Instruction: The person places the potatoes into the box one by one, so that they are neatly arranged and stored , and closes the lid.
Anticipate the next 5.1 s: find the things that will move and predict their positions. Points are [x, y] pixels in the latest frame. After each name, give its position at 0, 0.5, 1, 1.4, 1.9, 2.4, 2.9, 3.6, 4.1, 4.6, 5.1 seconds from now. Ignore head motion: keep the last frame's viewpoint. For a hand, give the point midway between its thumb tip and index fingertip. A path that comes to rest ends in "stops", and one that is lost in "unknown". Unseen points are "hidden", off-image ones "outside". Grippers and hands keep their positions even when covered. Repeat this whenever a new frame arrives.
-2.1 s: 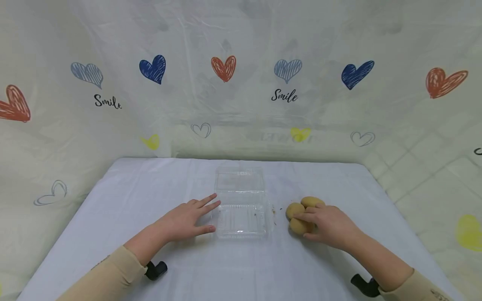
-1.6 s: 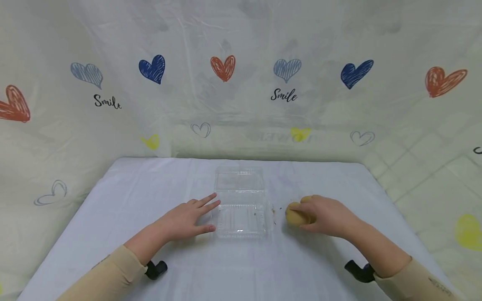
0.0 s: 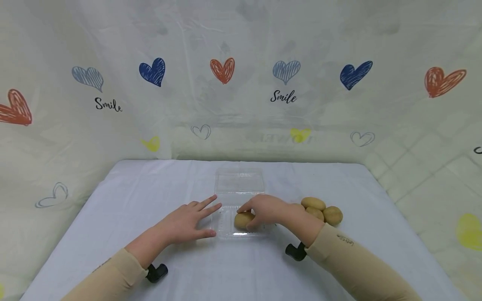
small oval potato: [244, 221] [238, 224] [229, 226] stops
right hand: [249, 222] [245, 223] [234, 228] [233, 228] [236, 223] [247, 212] [278, 206] [298, 211] [298, 214] [298, 214] [292, 205]

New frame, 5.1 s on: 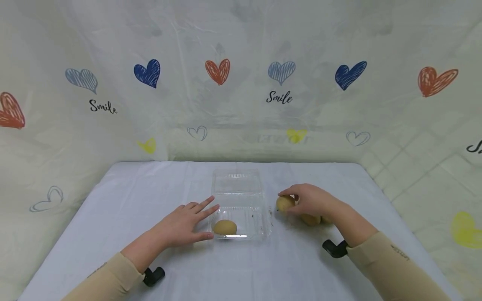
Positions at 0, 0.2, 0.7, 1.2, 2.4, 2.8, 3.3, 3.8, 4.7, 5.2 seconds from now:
round tan potato: [285, 203] [280, 201] [258, 201] [240, 207] [242, 214] [239, 213] [237, 213] [227, 213] stops
right hand: [289, 206] [283, 203] [263, 204] [245, 211] [248, 215] [246, 215] [245, 214] [236, 214] [235, 208] [243, 202]

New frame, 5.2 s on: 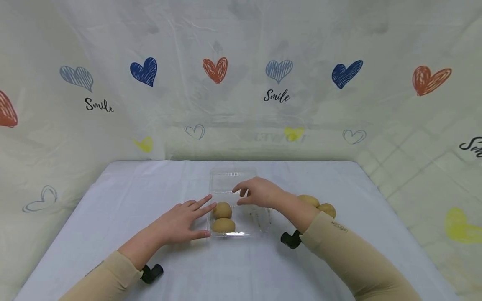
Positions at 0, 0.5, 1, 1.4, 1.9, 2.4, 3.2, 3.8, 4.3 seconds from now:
elongated tan potato: [309, 201] [309, 201] [309, 201] [309, 201] [307, 201] [307, 201] [306, 195] [283, 198] [257, 206]
right hand: [242, 200] [267, 194] [301, 195] [308, 198] [312, 202] [312, 201] [311, 195] [289, 198] [263, 207]

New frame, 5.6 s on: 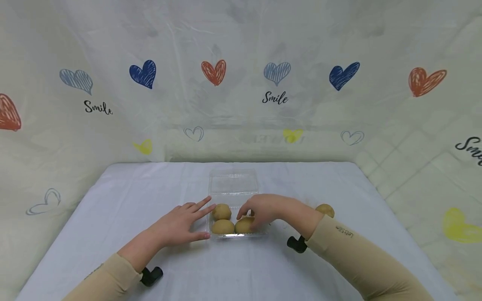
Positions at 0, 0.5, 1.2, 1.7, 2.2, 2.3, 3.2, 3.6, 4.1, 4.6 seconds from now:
plump brownish potato: [305, 215] [305, 215] [305, 215] [305, 215] [305, 215] [305, 215] [305, 213] [306, 212] [304, 210] [295, 204]
right hand: [251, 227] [251, 225] [248, 218] [254, 207] [274, 205] [280, 205] [309, 212] [310, 214] [308, 211] [298, 205]

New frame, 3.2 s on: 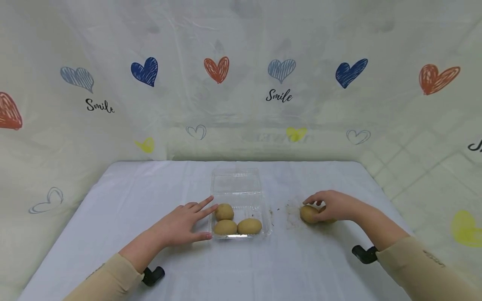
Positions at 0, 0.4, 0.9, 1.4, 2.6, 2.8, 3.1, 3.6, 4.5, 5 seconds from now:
plump brownish potato: [310, 215] [310, 214] [308, 211] [300, 205] [249, 203] [246, 207] [244, 210] stops
right hand: [314, 213] [314, 215] [313, 212] [303, 206] [253, 205] [249, 209] [247, 211] [247, 211] [250, 206] [263, 199]

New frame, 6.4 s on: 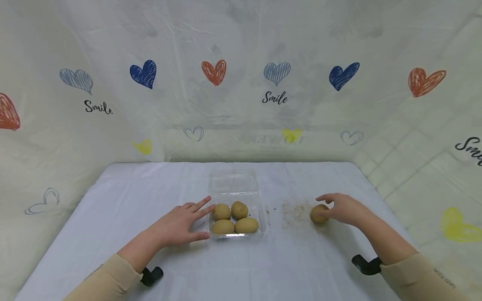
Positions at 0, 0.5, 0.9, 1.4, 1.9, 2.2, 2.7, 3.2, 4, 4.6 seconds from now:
round brownish potato: [319, 214] [320, 213] [319, 214] [318, 215] [315, 214] [314, 213] [310, 212] [310, 212] [289, 200] [260, 200]
right hand: [324, 209] [322, 212] [323, 213] [324, 216] [319, 214] [316, 213] [313, 213] [313, 212] [293, 202] [264, 203]

